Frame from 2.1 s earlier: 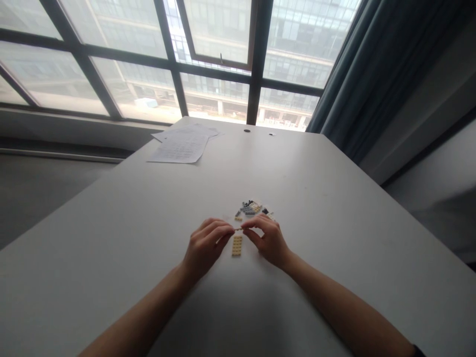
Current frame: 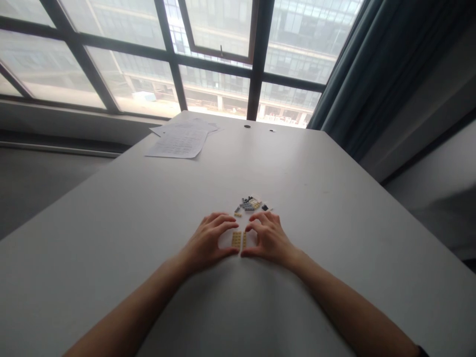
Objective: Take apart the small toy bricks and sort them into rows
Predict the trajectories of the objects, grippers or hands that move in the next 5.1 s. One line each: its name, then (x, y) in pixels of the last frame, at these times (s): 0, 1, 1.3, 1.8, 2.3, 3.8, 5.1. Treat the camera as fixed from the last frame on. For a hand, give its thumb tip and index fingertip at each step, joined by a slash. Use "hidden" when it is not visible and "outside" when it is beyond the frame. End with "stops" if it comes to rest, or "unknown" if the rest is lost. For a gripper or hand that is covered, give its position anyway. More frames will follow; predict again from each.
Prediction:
small square tan plate: (256, 203) (256, 203) (256, 203) (256, 203) (256, 203) (267, 192) (278, 237)
left hand: (236, 247)/(239, 227) (237, 251)/(241, 232) (237, 252)/(241, 230) (230, 220)/(235, 213) (237, 210)/(238, 213) (232, 200)/(236, 198) (265, 240)/(267, 235)

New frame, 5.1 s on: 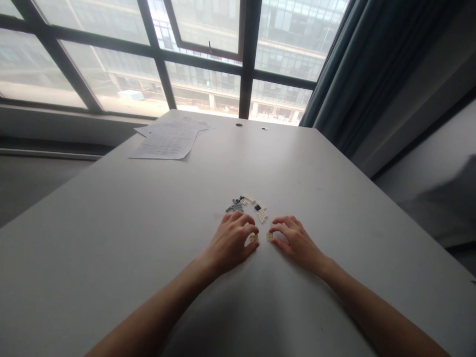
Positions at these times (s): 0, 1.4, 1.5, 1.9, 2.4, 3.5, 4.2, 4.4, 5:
blue-gray narrow brick: (237, 209) (237, 209) (237, 209) (237, 209) (237, 209) (237, 234) (259, 238) stops
left hand: (257, 241)/(260, 236) (228, 231)/(228, 224) (227, 232)/(228, 225) (228, 231)/(229, 225) (227, 229)/(228, 224) (231, 237)/(234, 233) (242, 249)/(244, 242) (246, 260)/(252, 245) (246, 258)/(252, 241)
right hand: (273, 238)/(269, 233) (267, 244)/(264, 235) (266, 244)/(264, 236) (267, 245)/(264, 237) (251, 215)/(242, 205) (244, 234)/(234, 232) (258, 249)/(258, 233) (260, 251)/(260, 235) (257, 251)/(256, 234)

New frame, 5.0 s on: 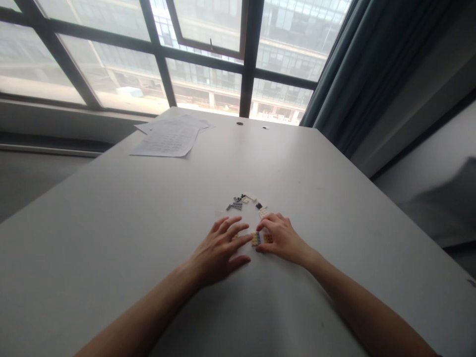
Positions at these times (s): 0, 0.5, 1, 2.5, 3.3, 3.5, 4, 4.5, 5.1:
left hand: (248, 256)/(253, 239) (248, 254)/(247, 244) (251, 264)/(253, 256) (245, 245)/(249, 235) (247, 253)/(249, 248) (247, 253)/(250, 248) (243, 247)/(245, 244) (223, 220)/(224, 214) (222, 219)/(224, 213)
right hand: (258, 250)/(257, 233) (256, 250)/(257, 235) (257, 250)/(253, 237) (256, 249)/(254, 234) (256, 250)/(256, 235) (256, 250)/(256, 235) (255, 250)/(256, 233) (268, 212)/(264, 206) (267, 211)/(260, 208)

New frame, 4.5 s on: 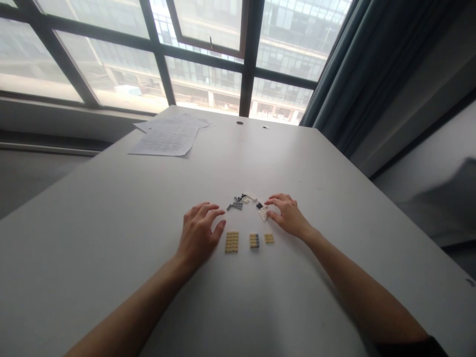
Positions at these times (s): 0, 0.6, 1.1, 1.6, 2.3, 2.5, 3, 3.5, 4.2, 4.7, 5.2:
gray narrow brick: (237, 204) (237, 204) (237, 204) (247, 204) (260, 205) (280, 221) (284, 238) (282, 238) (281, 235) (285, 222) (276, 261)
white plate: (263, 215) (263, 215) (263, 215) (263, 215) (263, 215) (263, 215) (263, 215) (263, 215) (265, 213) (250, 205) (256, 274)
small gray piece: (229, 207) (224, 215) stops
left hand: (223, 220)/(225, 214) (222, 219)/(224, 213) (219, 219)/(223, 216) (220, 219)/(221, 215) (220, 220)/(221, 213) (223, 216)/(224, 208) (236, 209)/(236, 206) (217, 202)/(225, 201) (266, 216)/(258, 215) (249, 208)/(257, 208) (260, 281)/(259, 269)
right hand: (269, 212)/(265, 206) (268, 211)/(261, 208) (240, 206)/(239, 204) (239, 210)/(230, 204) (263, 209)/(258, 202) (284, 224)/(278, 217) (288, 243)/(282, 235) (287, 243)/(281, 232) (285, 239)/(280, 230) (291, 227)/(282, 222) (281, 267)/(274, 255)

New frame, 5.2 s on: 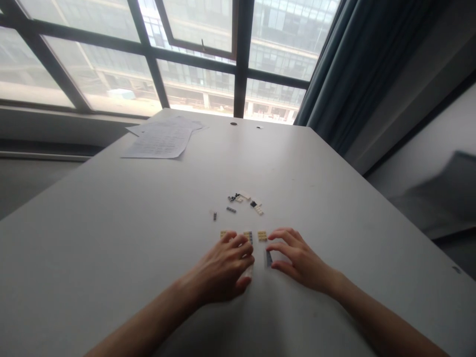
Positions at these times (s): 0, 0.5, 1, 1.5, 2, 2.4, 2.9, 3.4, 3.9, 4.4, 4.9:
large tan plate: (225, 235) (225, 235) (225, 235) (225, 235) (225, 235) (225, 235) (225, 235) (225, 235) (225, 235) (223, 241) (215, 242)
small square tan plate: (262, 236) (262, 236) (262, 236) (262, 236) (262, 236) (262, 236) (262, 236) (262, 236) (262, 236) (245, 235) (232, 241)
gray narrow brick: (269, 258) (265, 264) (263, 264) (262, 266) (261, 267) (257, 261) (261, 265) stops
white plate: (249, 271) (255, 268) (256, 261) (257, 263) (258, 261) (259, 255) (261, 258) stops
left hand: (253, 277)/(253, 266) (250, 264)/(248, 267) (253, 266)/(249, 268) (251, 263)/(248, 268) (250, 260)/(247, 266) (251, 263)/(249, 266) (254, 270)/(253, 267) (254, 264)/(252, 261) (225, 230)/(224, 225) (230, 248)/(232, 231) (224, 249)/(226, 232)
right hand: (273, 263)/(267, 252) (271, 268)/(264, 256) (266, 270)/(262, 257) (264, 271)/(260, 253) (266, 263)/(262, 259) (267, 261)/(264, 253) (268, 262)/(266, 260) (271, 242)/(266, 230) (262, 239)/(260, 233) (245, 236)/(244, 229) (232, 244)/(232, 240)

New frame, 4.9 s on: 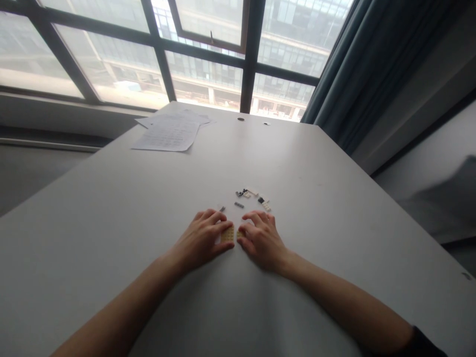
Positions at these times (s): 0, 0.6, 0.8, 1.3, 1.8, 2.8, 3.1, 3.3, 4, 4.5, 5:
gray narrow brick: (268, 262) (268, 262) (268, 262) (268, 261) (266, 260) (269, 235) stops
white plate: (268, 256) (268, 256) (268, 256) (269, 255) (270, 255) (274, 235) stops
left hand: (232, 243)/(234, 226) (225, 246)/(228, 224) (224, 243)/(228, 226) (227, 242)/(230, 223) (249, 272)/(246, 259) (271, 242)/(268, 232) (271, 240)/(270, 233) (271, 239)/(271, 232) (247, 204)/(237, 203) (244, 203)/(235, 204) (273, 240)/(267, 232)
right hand: (240, 239)/(240, 234) (252, 236)/(250, 225) (262, 239)/(260, 229) (276, 260)/(268, 250) (276, 266)/(265, 258) (278, 239)/(274, 230) stops

